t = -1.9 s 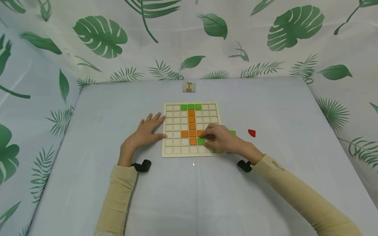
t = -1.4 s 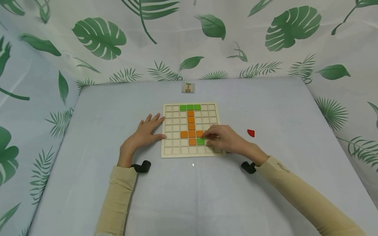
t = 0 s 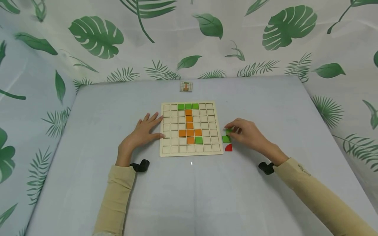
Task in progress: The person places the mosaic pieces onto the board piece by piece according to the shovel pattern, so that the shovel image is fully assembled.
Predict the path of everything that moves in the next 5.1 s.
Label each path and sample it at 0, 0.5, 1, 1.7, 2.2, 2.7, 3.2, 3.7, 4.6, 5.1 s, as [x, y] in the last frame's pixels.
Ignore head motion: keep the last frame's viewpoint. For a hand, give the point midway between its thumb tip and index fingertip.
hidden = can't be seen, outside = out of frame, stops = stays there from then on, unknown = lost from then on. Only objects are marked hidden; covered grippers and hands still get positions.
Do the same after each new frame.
green square tile: [229, 132] [229, 132] [229, 132] [228, 131] [225, 132] [220, 134] [214, 135] [206, 137] [195, 144] [192, 148]
right hand: [234, 132] [236, 132] [235, 132] [235, 129] [234, 131] [228, 134] [221, 137] [215, 139] [203, 145] [200, 149]

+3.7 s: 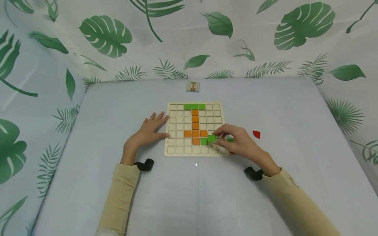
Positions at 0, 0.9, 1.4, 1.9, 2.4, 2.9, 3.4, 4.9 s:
green square tile: [212, 139] [200, 145] [197, 149] stops
right hand: [220, 141] [208, 147] [205, 151] [205, 151] [205, 150] [205, 150] [209, 147] [235, 141]

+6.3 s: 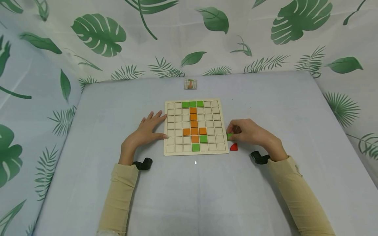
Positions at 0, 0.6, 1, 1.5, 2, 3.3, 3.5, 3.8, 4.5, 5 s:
green square tile: [230, 136] [230, 136] [230, 134] [227, 133] [223, 132] [206, 134] [205, 135] [201, 136] [191, 138] [189, 139]
right hand: [235, 136] [234, 133] [234, 131] [233, 130] [231, 131] [215, 134] [214, 135] [210, 135] [198, 138] [195, 139]

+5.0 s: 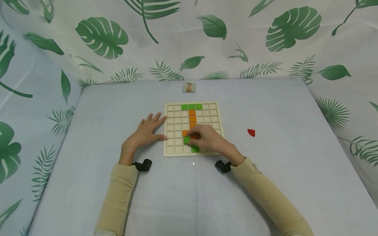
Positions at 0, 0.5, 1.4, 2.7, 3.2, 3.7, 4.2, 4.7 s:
right hand: [194, 140] [193, 141] [197, 141] [240, 137] [254, 133] [260, 133] stops

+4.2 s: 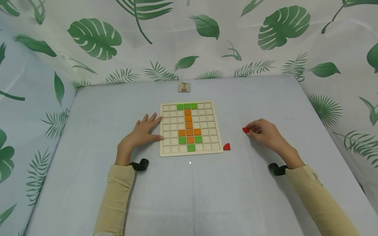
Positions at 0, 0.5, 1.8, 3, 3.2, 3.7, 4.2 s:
red quarter-circle tile: [246, 130] [247, 131] [236, 129] [214, 130] [211, 131] [203, 135] [194, 140]
right hand: [253, 131] [253, 131] [241, 128] [218, 129] [216, 131] [208, 134] [200, 138]

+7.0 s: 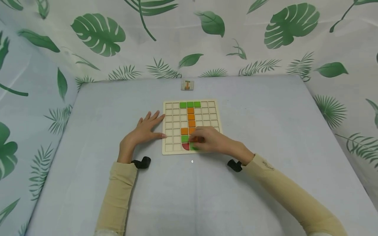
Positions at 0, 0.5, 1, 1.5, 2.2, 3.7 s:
red quarter-circle tile: hidden hidden hidden [229, 147] [230, 146] [222, 144]
right hand: [198, 144] [212, 144] [227, 144] [234, 146] [236, 147] [228, 144]

